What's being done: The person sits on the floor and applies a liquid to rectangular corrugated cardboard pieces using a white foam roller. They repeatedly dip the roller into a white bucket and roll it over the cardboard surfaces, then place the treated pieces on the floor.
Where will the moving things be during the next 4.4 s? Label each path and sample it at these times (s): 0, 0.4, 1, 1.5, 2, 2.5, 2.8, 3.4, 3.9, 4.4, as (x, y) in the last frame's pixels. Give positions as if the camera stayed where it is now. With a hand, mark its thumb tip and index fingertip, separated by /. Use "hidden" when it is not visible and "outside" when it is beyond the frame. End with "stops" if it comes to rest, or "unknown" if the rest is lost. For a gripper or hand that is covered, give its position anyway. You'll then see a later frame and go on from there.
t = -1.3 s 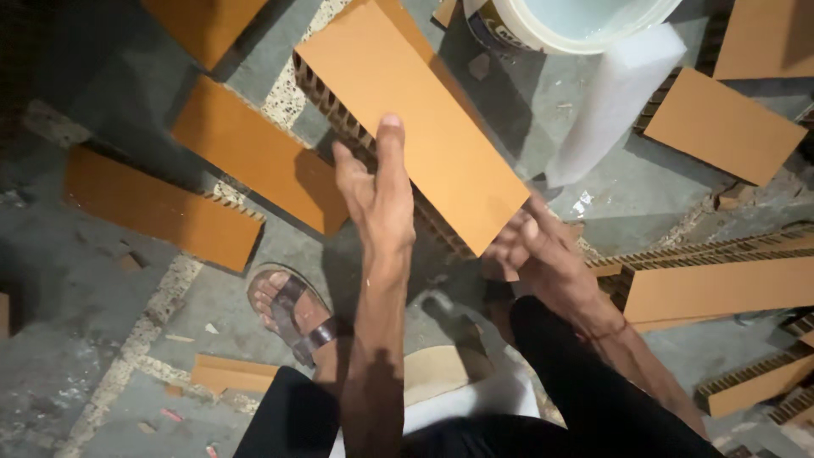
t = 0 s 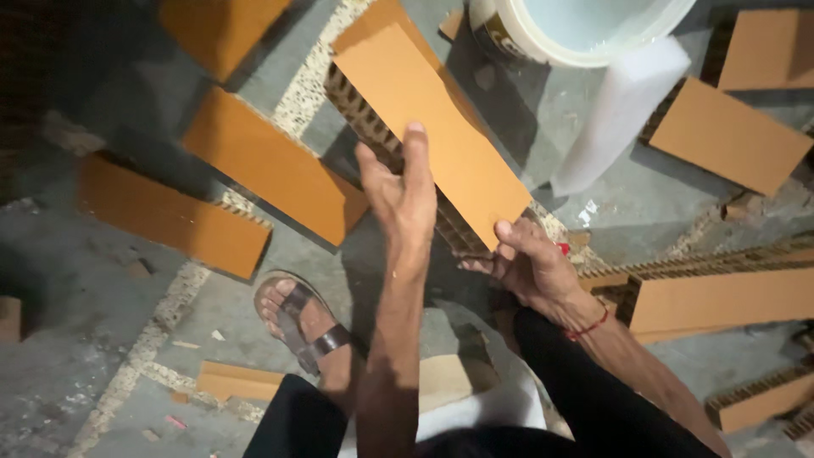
orange honeycomb cardboard block: (430, 137) (437, 136) (447, 140) (448, 143) (447, 142) (448, 143) (449, 143) (447, 139) (445, 139) (382, 124)
left hand: (412, 129)/(393, 121) (429, 127)/(397, 119) (439, 133)/(411, 126) (441, 135)/(410, 128) (438, 134)/(410, 128) (437, 136)/(407, 129) (437, 137)/(406, 127) (433, 135)/(405, 126) (430, 133)/(402, 126) (376, 177)/(348, 138)
right hand: (504, 226)/(493, 240) (506, 223)/(505, 236) (503, 223)/(481, 212) (504, 227)/(485, 214) (502, 225)/(512, 237) (499, 225)/(511, 245) (502, 227)/(509, 241) (498, 222)/(487, 220) (497, 223)/(491, 229) (466, 239)/(497, 150)

